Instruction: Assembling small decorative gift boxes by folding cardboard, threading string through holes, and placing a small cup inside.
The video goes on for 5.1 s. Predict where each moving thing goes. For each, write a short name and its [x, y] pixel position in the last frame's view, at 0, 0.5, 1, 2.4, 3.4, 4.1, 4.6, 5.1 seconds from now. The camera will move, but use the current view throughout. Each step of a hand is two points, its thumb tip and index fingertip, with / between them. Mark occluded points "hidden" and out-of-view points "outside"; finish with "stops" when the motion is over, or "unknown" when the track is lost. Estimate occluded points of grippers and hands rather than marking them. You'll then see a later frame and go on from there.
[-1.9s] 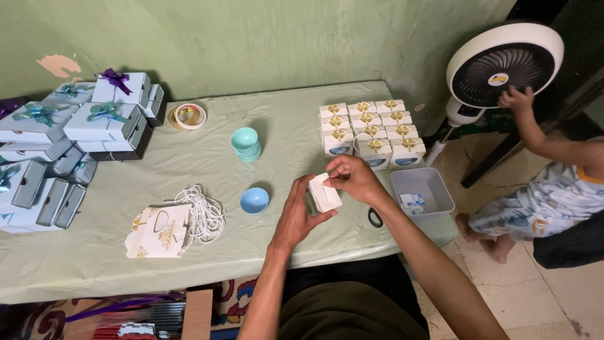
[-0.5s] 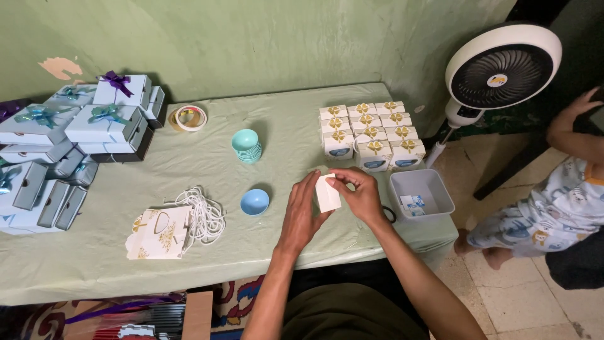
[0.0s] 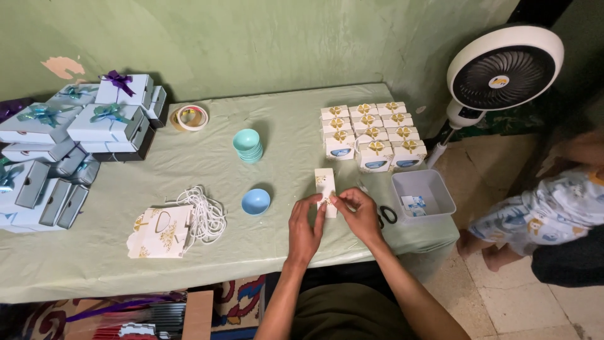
white and gold cardboard gift box: [326, 192] [327, 195] [327, 208] stops
left hand: [325, 206]/[322, 200] [328, 215]/[311, 201] [337, 232]/[306, 193] [307, 210]/[300, 201] [201, 249]/[201, 241] [206, 251]/[204, 248] [209, 245]/[211, 240] [216, 230]/[216, 239]
right hand: [331, 200]/[337, 196] [334, 210]/[343, 200] [342, 230]/[343, 216] [340, 203]/[347, 194] [226, 248]/[225, 244] [215, 248]/[208, 237] [228, 255]/[222, 245] [233, 266]/[222, 248]

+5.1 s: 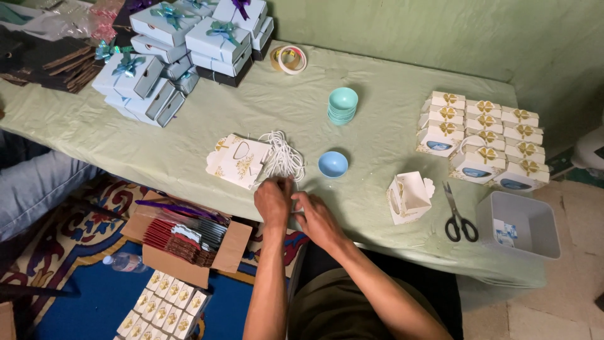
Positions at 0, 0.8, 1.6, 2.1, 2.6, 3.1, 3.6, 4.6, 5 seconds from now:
piece of white string: [291, 189] [315, 225] [394, 251] [403, 261] [401, 253] [434, 250] [449, 238] [437, 242] [433, 257]
left hand: [292, 180]/[288, 187] [280, 172]/[279, 178] [376, 210]/[380, 200] [402, 224]/[401, 226] [414, 231]/[416, 230] [434, 261]/[439, 234] [399, 241]/[407, 240] [437, 236]/[434, 232] [437, 244]/[433, 247]
right hand: [297, 218]/[293, 198] [325, 239]/[326, 225] [398, 238]/[393, 230] [399, 248]/[394, 240] [415, 241]/[410, 237] [437, 241]/[434, 228] [506, 235]/[512, 232] [453, 241]/[464, 224] [432, 242]/[434, 231]

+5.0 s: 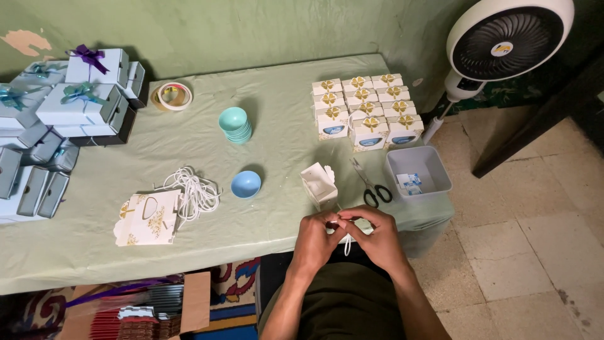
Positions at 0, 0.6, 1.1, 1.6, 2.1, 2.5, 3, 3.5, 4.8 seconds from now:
white and gold cardboard gift box: [319, 185] [319, 185] [319, 185] [325, 193] [321, 190] [322, 191] [322, 191] [323, 192] [329, 198]
left hand: [346, 223]/[344, 227] [350, 232]/[351, 228] [340, 212]/[338, 226] [340, 188]/[330, 186] [332, 192]/[322, 201] [333, 189]/[319, 202] [335, 191]/[321, 204] [335, 190]/[321, 205] [329, 197]/[330, 201]
right hand: [341, 223]/[338, 213] [344, 226]/[344, 214] [340, 225]/[342, 209] [340, 214]/[349, 199] [332, 210]/[343, 197] [331, 208]/[344, 195] [331, 207]/[344, 196] [332, 208]/[345, 196] [333, 201]/[344, 194]

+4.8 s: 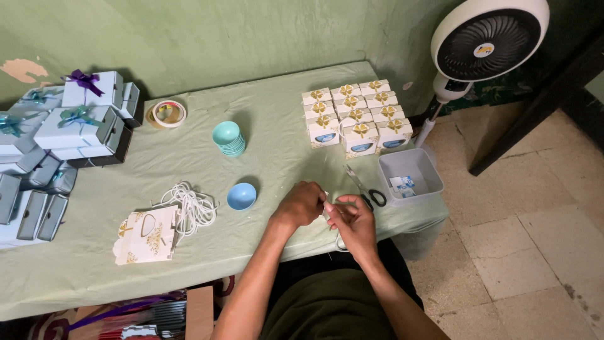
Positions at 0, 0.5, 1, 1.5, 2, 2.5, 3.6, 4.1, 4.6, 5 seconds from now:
white and gold cardboard gift box: [324, 205] [319, 200] [312, 200] [314, 199] [313, 201] stops
piece of white string: [338, 238] [336, 217] [315, 192] [313, 182] [307, 176] [318, 181] [318, 182] [313, 187] stops
left hand: [323, 204]/[324, 208] [317, 196]/[320, 198] [308, 193]/[311, 190] [310, 181]/[311, 182] [304, 178]/[309, 175] [313, 183]/[314, 178] [310, 186]/[308, 181] [310, 184]/[306, 180] [313, 186]/[314, 180] [313, 194]/[316, 189]
right hand: [327, 208]/[338, 200] [329, 202]/[337, 194] [332, 197]/[336, 189] [329, 194]/[328, 187] [329, 193]/[330, 185] [324, 191]/[328, 174] [330, 187]/[326, 183] [320, 198]/[314, 194] [320, 199]/[316, 195] [324, 197]/[320, 192]

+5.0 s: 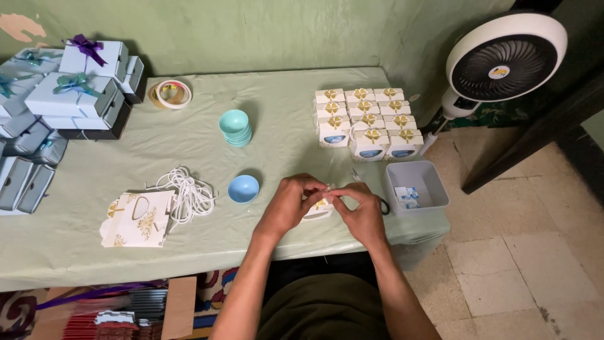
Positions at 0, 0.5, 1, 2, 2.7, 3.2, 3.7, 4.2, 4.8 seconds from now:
left hand: [324, 194]/[328, 189] [324, 188]/[328, 187] [323, 187]/[327, 181] [320, 185]/[324, 177] [320, 188]/[329, 179] [319, 186]/[322, 180] [318, 185]/[318, 181] stops
right hand: [334, 199]/[330, 193] [335, 196]/[334, 190] [330, 194]/[328, 188] [330, 193]/[338, 185] [332, 192]/[339, 183] [327, 194]/[340, 185] [328, 195]/[334, 185] [329, 196]/[335, 184] [325, 192]/[334, 180]

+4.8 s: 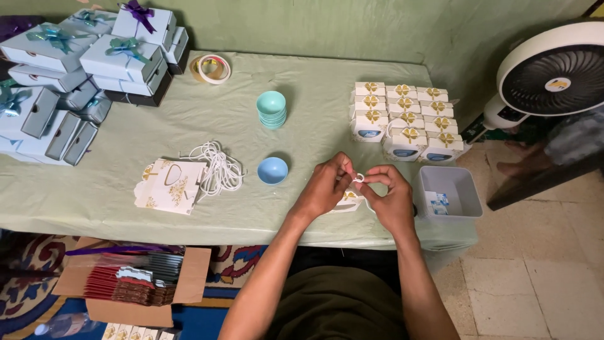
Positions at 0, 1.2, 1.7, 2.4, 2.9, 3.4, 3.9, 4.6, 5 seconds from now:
right hand: [358, 186]/[369, 175] [359, 185]/[360, 176] [359, 185]/[358, 174] [364, 185]/[358, 174] [360, 182]/[360, 174] [366, 181]/[357, 171] [362, 182]/[358, 172] [362, 182]/[356, 172] [362, 181]/[361, 172]

